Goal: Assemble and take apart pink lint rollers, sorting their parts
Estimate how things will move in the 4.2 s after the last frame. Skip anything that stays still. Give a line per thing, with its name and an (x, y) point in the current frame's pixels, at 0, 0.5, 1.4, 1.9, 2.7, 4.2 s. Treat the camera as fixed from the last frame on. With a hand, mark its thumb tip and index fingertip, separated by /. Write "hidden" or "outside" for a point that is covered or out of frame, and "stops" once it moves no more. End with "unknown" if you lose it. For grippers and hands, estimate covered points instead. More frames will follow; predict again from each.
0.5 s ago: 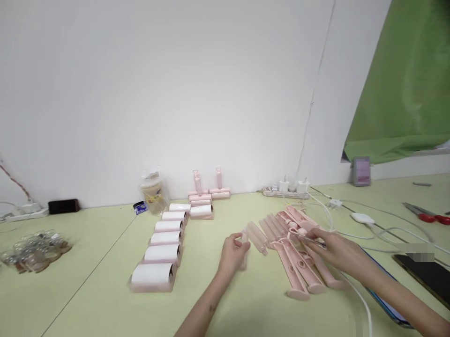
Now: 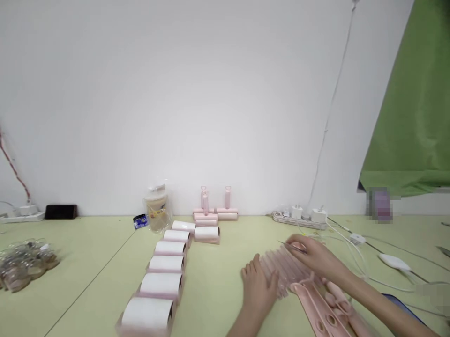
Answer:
thin metal pry tool: (294, 247) (293, 255) (290, 275) outside (286, 332) (285, 327)
white lint roll: hidden hidden (258, 284) outside outside outside
translucent pink roller cover: (227, 217) (232, 232) (254, 303) stops
pink roller frame: (227, 212) (233, 222) (255, 264) outside outside outside
translucent pink handle tube: (227, 199) (238, 208) (284, 247) outside outside outside

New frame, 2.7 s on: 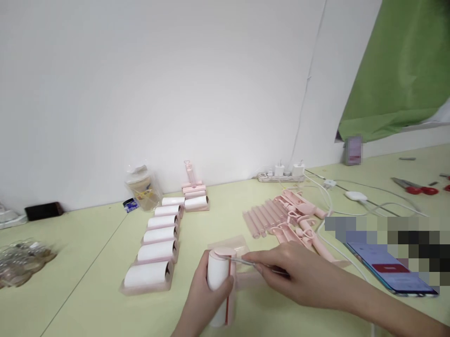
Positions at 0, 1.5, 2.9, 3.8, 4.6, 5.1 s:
thin metal pry tool: (259, 267) (258, 264) (251, 277) (253, 191) (257, 198) (253, 209)
white lint roll: (219, 286) (219, 296) (211, 271) (228, 231) (236, 240) (197, 212)
translucent pink roller cover: (229, 247) (229, 247) (229, 247) (229, 247) (241, 254) (210, 228)
pink roller frame: (232, 290) (236, 289) (276, 312) stops
translucent pink handle tube: (250, 280) (251, 280) hidden (305, 309) stops
left hand: (229, 274)/(224, 258) (231, 267)/(224, 265) (220, 269)/(214, 259) (235, 228)/(230, 221) (239, 246)/(234, 227) (203, 216)/(208, 208)
right hand: (264, 269)/(244, 269) (256, 271)/(260, 281) (252, 279)/(256, 295) (249, 197)/(242, 197) (256, 194)/(248, 195) (257, 217)/(249, 220)

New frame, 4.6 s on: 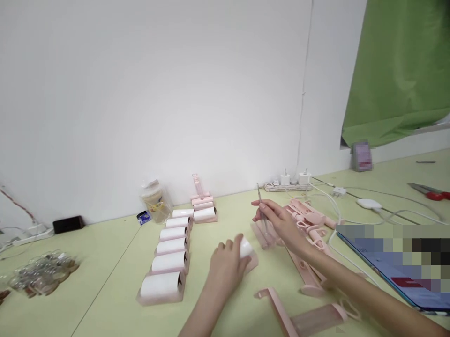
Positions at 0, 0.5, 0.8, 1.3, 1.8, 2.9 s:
thin metal pry tool: (262, 208) (258, 218) (307, 322) hidden hidden (317, 272)
white lint roll: (244, 249) (206, 223) stops
translucent pink roller cover: (250, 263) (219, 238) (207, 228) stops
pink roller frame: (281, 315) (281, 315) (285, 322) (248, 309) (212, 296) hidden
translucent pink handle tube: (313, 319) (313, 319) (306, 326) (310, 291) (313, 253) (292, 254)
left hand: (248, 256)/(242, 237) (212, 227)/(217, 219) (231, 242)/(227, 246) unknown
right hand: (261, 204)/(253, 205) (262, 226)/(255, 229) (316, 333)/(306, 308) unknown

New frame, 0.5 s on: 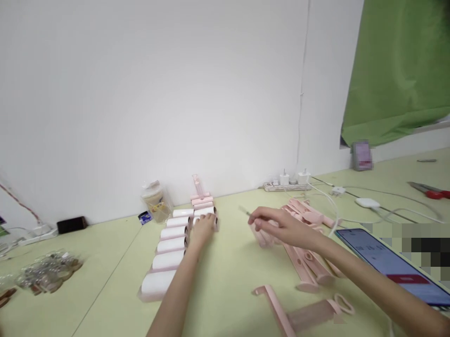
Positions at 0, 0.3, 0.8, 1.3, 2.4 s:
thin metal pry tool: (253, 216) (300, 315) hidden hidden (309, 267)
translucent pink roller cover: (216, 236) (205, 227) stops
pink roller frame: (279, 313) (278, 315) (242, 303) (208, 291) hidden
translucent pink handle tube: (309, 315) (299, 318) (301, 285) (304, 249) (285, 251)
left hand: (210, 225)/(215, 218) (228, 239)/(224, 244) unknown
right hand: (256, 224)/(250, 227) (309, 325)/(299, 302) unknown

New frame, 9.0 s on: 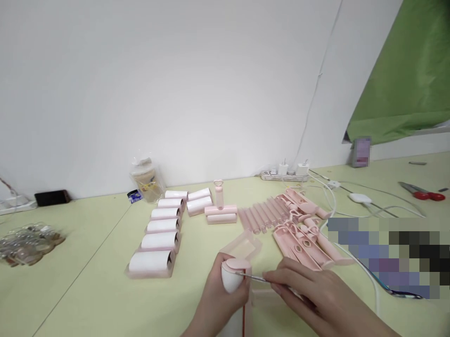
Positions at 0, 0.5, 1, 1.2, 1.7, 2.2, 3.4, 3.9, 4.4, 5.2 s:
thin metal pry tool: (271, 282) (283, 280) (293, 279) (275, 259) (271, 260) (264, 259) (275, 254) (292, 198) (246, 240) (296, 225)
white lint roll: (233, 286) (248, 286) (253, 275) (258, 283) (216, 292) (223, 277) (226, 280) (237, 225) (236, 213) (235, 247)
translucent pink roller cover: (243, 249) (243, 249) (243, 249) (243, 249) (243, 249) (243, 249) (243, 249) (243, 249) (239, 259) (261, 252)
pink roller frame: (247, 304) (260, 307) (274, 296) (281, 302) (283, 304) (285, 299) stops
translucent pink handle tube: (267, 299) (280, 292) (291, 286) (294, 289) (305, 299) (316, 311) stops
left hand: (254, 276)/(239, 269) (266, 280)/(253, 275) (272, 267)/(254, 264) (279, 280)/(256, 274) (224, 253)/(211, 255) (227, 243)/(226, 240) (239, 236)/(235, 247) (253, 233)/(242, 218) (245, 200)/(231, 191) (254, 242)/(256, 235)

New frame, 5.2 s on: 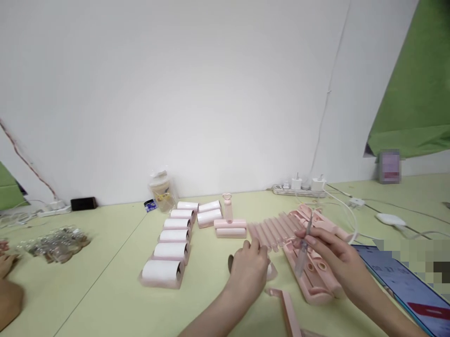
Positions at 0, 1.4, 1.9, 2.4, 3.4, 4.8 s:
thin metal pry tool: (304, 243) (336, 310) hidden hidden (293, 280) (281, 296)
white lint roll: (243, 263) (211, 238) stops
translucent pink roller cover: (269, 271) (210, 248) stops
pink roller frame: (290, 316) (257, 313) (233, 304) (212, 296) (292, 270) (292, 270)
translucent pink handle tube: (315, 334) outside (316, 300) (351, 259) (239, 308) (246, 308)
pink hanging loop cap: hidden hidden hidden (376, 311) (248, 266) (254, 282)
left hand: (263, 259)/(265, 253) (266, 307)/(258, 289) unknown
right hand: (303, 236)/(297, 236) outside/(289, 331) unknown

